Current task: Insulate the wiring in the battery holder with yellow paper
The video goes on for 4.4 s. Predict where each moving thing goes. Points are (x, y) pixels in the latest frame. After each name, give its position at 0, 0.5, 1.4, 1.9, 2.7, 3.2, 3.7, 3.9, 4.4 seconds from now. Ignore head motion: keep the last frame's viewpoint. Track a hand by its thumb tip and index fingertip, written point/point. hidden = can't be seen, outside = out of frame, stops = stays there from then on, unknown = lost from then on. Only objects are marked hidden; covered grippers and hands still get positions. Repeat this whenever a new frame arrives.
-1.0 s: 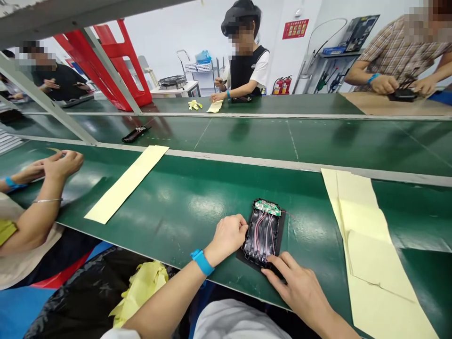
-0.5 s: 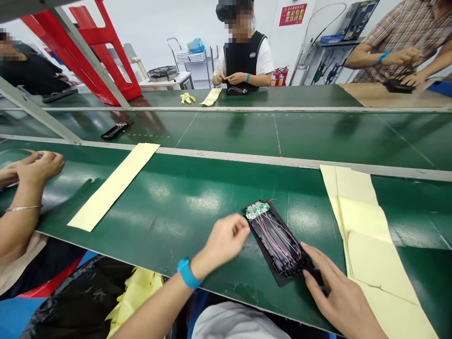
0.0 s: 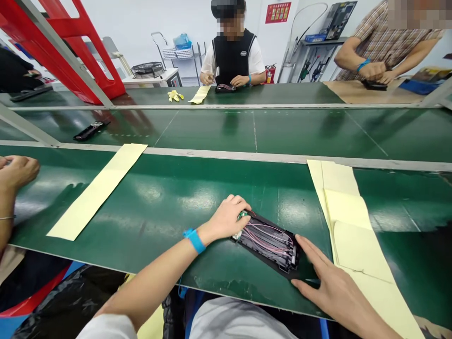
left hand: (251, 217)/(254, 214) (249, 261)/(253, 218) (256, 235)/(257, 232) (248, 235)/(254, 236) (250, 239)/(255, 236) (252, 233)/(254, 238) (256, 234)/(254, 238) (256, 233)/(254, 237) (257, 236)/(250, 240)
right hand: (299, 270)/(297, 234) (301, 271)/(294, 227) (286, 246)/(276, 238) (286, 245)/(278, 244) (284, 239)/(282, 245) (284, 240)/(284, 247) (274, 243)/(266, 238) (274, 245)/(266, 246) (280, 247)/(267, 243)

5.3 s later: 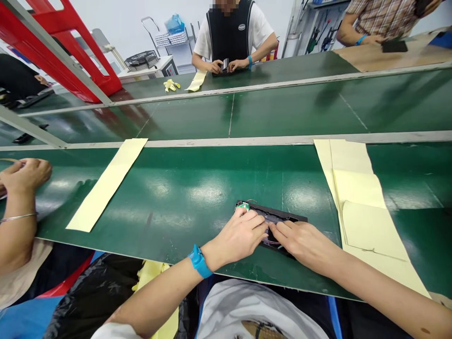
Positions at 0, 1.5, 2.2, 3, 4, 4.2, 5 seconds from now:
left hand: (269, 236)/(269, 228) (272, 243)/(269, 225) (243, 222)/(247, 222) (256, 223)/(251, 228) (276, 236)/(274, 243) (278, 234)/(274, 242) (278, 237)/(274, 238)
right hand: (283, 234)/(272, 230) (301, 239)/(285, 232) (304, 244)/(292, 241) (302, 242)/(292, 244) (296, 240)/(287, 240) (293, 240)/(286, 238) (295, 239)/(288, 236)

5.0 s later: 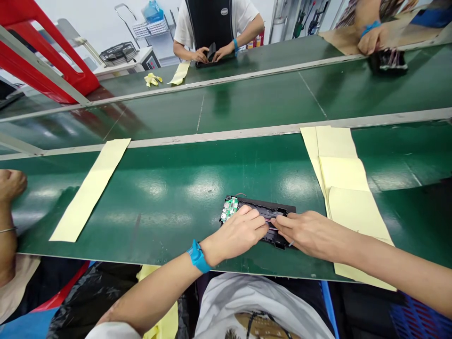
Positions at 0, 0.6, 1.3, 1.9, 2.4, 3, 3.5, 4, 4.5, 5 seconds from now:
left hand: (265, 230)/(263, 231) (266, 248)/(268, 226) (260, 244)/(269, 228) (259, 245)/(270, 228) (263, 246)/(273, 229) (264, 245)/(273, 228) stops
right hand: (283, 230)/(277, 227) (283, 232)/(276, 228) (282, 232)/(273, 225) (294, 238)/(283, 230) (300, 241)/(280, 233) (290, 227)/(280, 219) (297, 226)/(278, 220) (297, 224)/(279, 222) (300, 231)/(285, 230) (303, 231)/(278, 223)

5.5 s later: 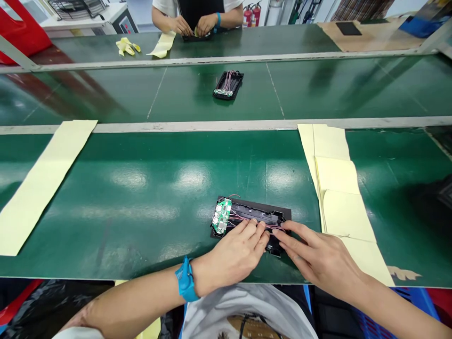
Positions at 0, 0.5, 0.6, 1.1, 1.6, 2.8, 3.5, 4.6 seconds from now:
black battery holder with wires and circuit board: (251, 223) (250, 223) (250, 223) (250, 223) (249, 223) (252, 212) (259, 199) (260, 198)
folded yellow backing sheet: (342, 197) (342, 197) (342, 197) (342, 197) (342, 197) (349, 205) (348, 203) (332, 213)
left hand: (260, 251)/(268, 233) (262, 250)/(269, 232) (262, 250)/(268, 232) (260, 248)/(268, 234) (258, 249)/(269, 235) (257, 230)/(272, 220) (270, 212)/(278, 201) (304, 220)/(281, 198)
right hand: (289, 243)/(275, 232) (289, 248)/(275, 239) (290, 250)/(274, 239) (288, 239)/(272, 231) (281, 224)/(277, 228) (337, 197)/(330, 186) (340, 205)/(340, 207) (350, 236)/(329, 234)

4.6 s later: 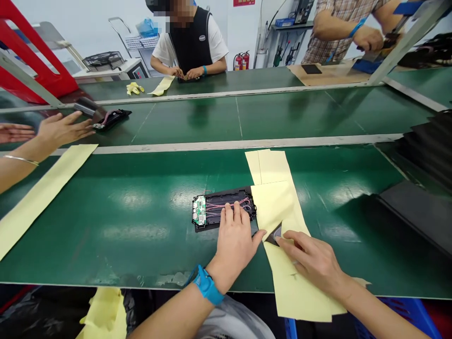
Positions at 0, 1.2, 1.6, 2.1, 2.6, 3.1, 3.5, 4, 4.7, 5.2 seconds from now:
black battery holder with wires and circuit board: (223, 209) (223, 206) (224, 207) (223, 208) (228, 208) (222, 227) (215, 233) (219, 234) stops
black adhesive pad with yellow paper backing: (274, 235) (298, 263) (318, 258) (318, 219) (318, 186) (294, 201) (215, 245) (217, 234) (215, 227) (211, 235)
folded yellow backing sheet: (280, 221) (281, 239) (284, 240) (284, 233) (294, 206) stops
left hand: (261, 229)/(242, 209) (268, 234)/(242, 205) (267, 234)/(242, 206) (267, 235)/(242, 206) (247, 231)/(242, 211) (236, 248)/(237, 230) (236, 257)/(239, 232) (236, 257)/(237, 237) (236, 257)/(235, 239) (237, 258)/(237, 242)
right hand: (296, 243)/(279, 242) (326, 285)/(309, 274) (338, 259)/(332, 257) unknown

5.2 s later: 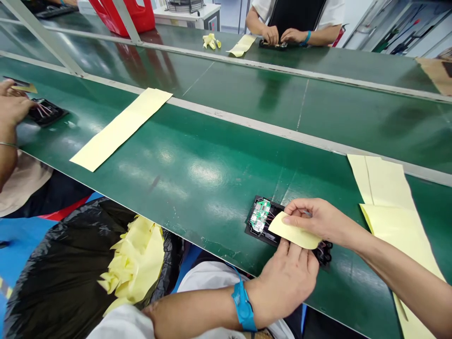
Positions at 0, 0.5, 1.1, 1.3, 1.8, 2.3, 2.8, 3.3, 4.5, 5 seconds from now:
black adhesive pad with yellow paper backing: (295, 232) (293, 233) (291, 233) (291, 232) (285, 230) (294, 228) (294, 228) (292, 227) (285, 225) (288, 225)
left hand: (312, 265)/(309, 248) (311, 265)/(310, 246) (310, 264)/(309, 247) (310, 264)/(308, 247) (310, 266)/(312, 247) (306, 263)/(308, 245) (297, 258)/(306, 242) stops
right hand: (282, 220)/(287, 222) (280, 221)/(286, 225) (282, 219)/(286, 225) (281, 218)/(285, 224) (287, 219)/(289, 223) (303, 203)/(313, 205) (336, 244)/(321, 232) (336, 237)/(319, 235) (322, 235)/(314, 238) (334, 242)/(316, 234)

